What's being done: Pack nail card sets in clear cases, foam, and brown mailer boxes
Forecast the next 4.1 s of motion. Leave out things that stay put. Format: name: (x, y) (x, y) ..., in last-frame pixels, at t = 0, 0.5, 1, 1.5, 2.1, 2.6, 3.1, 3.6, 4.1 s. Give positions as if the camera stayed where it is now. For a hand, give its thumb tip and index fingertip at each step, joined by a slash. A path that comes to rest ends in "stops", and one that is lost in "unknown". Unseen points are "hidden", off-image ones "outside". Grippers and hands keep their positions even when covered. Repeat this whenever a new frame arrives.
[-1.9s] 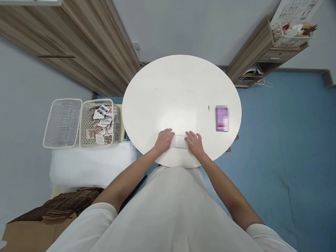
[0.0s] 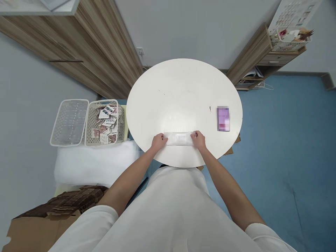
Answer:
white foam-wrapped nail card case: (179, 139) (182, 139) (183, 138) (188, 137) (188, 134) (183, 137) (180, 136) (183, 133) (183, 132)
left hand: (166, 139)/(164, 139) (178, 146)/(182, 140) (177, 145)/(181, 140) (189, 149)/(191, 140) (195, 143)/(194, 138) (177, 146)/(166, 143) (173, 138)/(170, 139) (183, 138)/(180, 139) (187, 149)/(189, 142)
right hand: (192, 134)/(192, 133) (191, 138)/(195, 132) (190, 138)/(193, 134) (198, 136)/(199, 138) (197, 137)/(195, 135) (189, 139)/(188, 131) (188, 139)/(186, 132) (187, 140)/(186, 132) (184, 136)/(186, 132)

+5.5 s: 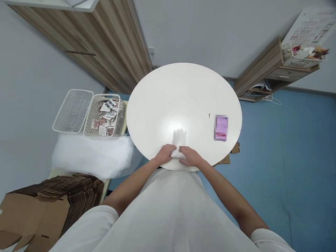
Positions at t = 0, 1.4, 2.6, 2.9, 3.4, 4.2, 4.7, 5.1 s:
white foam-wrapped nail card case: (178, 148) (179, 139) (140, 121) (136, 118) stops
brown cardboard mailer box: (33, 221) (33, 221) (33, 221) (33, 221) (33, 221) (33, 221) (50, 212) (45, 216)
left hand: (171, 156)/(178, 150) (175, 142)/(173, 136) (134, 130)/(135, 123) (130, 128)/(131, 120) (130, 129)/(128, 119) (91, 190)/(88, 184) outside/(36, 251) (47, 248)/(43, 244)
right hand: (181, 160)/(178, 154) (183, 145)/(183, 139) (144, 126)/(145, 123) (139, 123)/(141, 119) (138, 124)/(141, 117) (101, 171)/(105, 167) (50, 205)/(47, 197) (44, 202)/(49, 196)

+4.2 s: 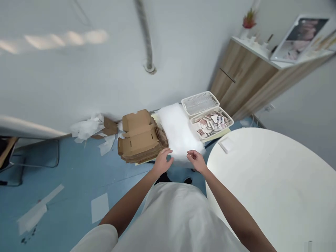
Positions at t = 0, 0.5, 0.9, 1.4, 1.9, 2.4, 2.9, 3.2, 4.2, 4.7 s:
brown cardboard mailer box: (139, 134) (141, 135) (140, 135) (142, 134) (139, 132) (137, 129) (138, 134) (148, 133) (257, 205) (253, 201)
left hand: (173, 158)/(174, 152) (126, 149)/(125, 146) (134, 154)/(132, 148) (136, 156)/(136, 151) (134, 150)/(135, 153) (122, 148)/(127, 149) (130, 155)/(131, 150) (128, 143)/(116, 132) (234, 188)/(239, 184) (230, 203)/(237, 201)
right hand: (189, 156)/(188, 154) (153, 137)/(155, 132) (155, 133)/(157, 133) (159, 132)/(160, 131) (139, 150)/(142, 149) (144, 143)/(148, 139) (155, 135)/(157, 128) (168, 139)/(172, 130) (273, 251)/(270, 239) (286, 224)/(285, 221)

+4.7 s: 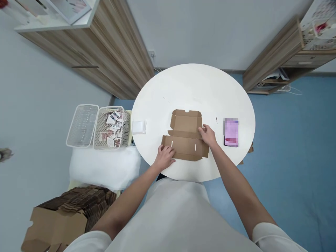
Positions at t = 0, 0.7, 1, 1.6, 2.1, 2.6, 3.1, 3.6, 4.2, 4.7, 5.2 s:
brown cardboard mailer box: (185, 137) (184, 142) (183, 143) (180, 142) (179, 143) (175, 147) (173, 148) (174, 149) (177, 149) (178, 147) (184, 143)
left hand: (174, 161)/(177, 152) (171, 157)/(178, 142) (171, 158)/(179, 143) (158, 152)/(159, 145) (167, 152)/(163, 148) (161, 155)/(161, 153) (165, 170)/(163, 146) (166, 170)/(164, 145) (168, 171)/(166, 146) (171, 167)/(163, 148) (171, 155)/(170, 148)
right hand: (200, 129)/(202, 125) (201, 144)/(200, 142) (190, 165)/(191, 144) (187, 161)/(187, 143) (185, 161)/(184, 143) (182, 169)/(181, 146) (181, 170)/(180, 148) (192, 161)/(191, 156) (189, 161)/(189, 160) (189, 160)/(192, 159) (194, 161)/(196, 156)

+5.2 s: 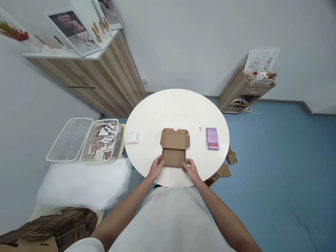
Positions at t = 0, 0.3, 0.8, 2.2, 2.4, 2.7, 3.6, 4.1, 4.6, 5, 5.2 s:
white foam-wrapped nail card case: (132, 138) (132, 138) (132, 138) (136, 141) (140, 142) (160, 141) (179, 147) (179, 147) (179, 147) hidden hidden
brown cardboard mailer box: (174, 148) (181, 139) (181, 137) (181, 136) (181, 136) (181, 136) (182, 137) (182, 137) (180, 146) (181, 151) (180, 154)
left hand: (163, 161)/(162, 156) (171, 151)/(168, 146) (170, 151)/(167, 146) (132, 145)/(132, 140) (136, 146)/(136, 141) (155, 145)/(154, 138) (173, 141)/(169, 136) (166, 130)/(172, 132) (159, 139)/(170, 142) (172, 151)/(171, 148) (171, 154)/(171, 149)
right hand: (184, 163)/(186, 160) (191, 152)/(192, 150) (190, 152)/(192, 148) (138, 144)/(141, 140) (144, 144)/(146, 141) (164, 145)/(166, 141) (193, 141)/(194, 137) (198, 133)/(192, 132) (201, 140)/(192, 139) (195, 149)/(191, 145) (193, 152)/(191, 147)

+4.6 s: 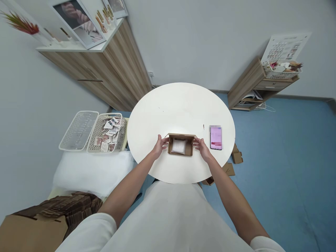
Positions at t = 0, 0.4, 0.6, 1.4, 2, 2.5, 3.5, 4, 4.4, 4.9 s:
brown cardboard mailer box: (181, 143) (181, 148) (181, 151) stops
left hand: (159, 135)/(171, 139) (171, 148)/(172, 145) (171, 152)/(171, 146) (171, 157)/(168, 149) (170, 160)/(166, 149) (173, 155)/(172, 149) (171, 152)/(168, 141) (171, 152)/(169, 144) stops
right hand: (202, 139)/(193, 137) (195, 148)/(192, 143) (193, 151)/(192, 145) (191, 155)/(191, 148) (191, 161)/(193, 150) (193, 154)/(193, 145) (193, 150)/(192, 143) (194, 155)/(191, 144) (193, 154)/(190, 147) (191, 155)/(191, 148)

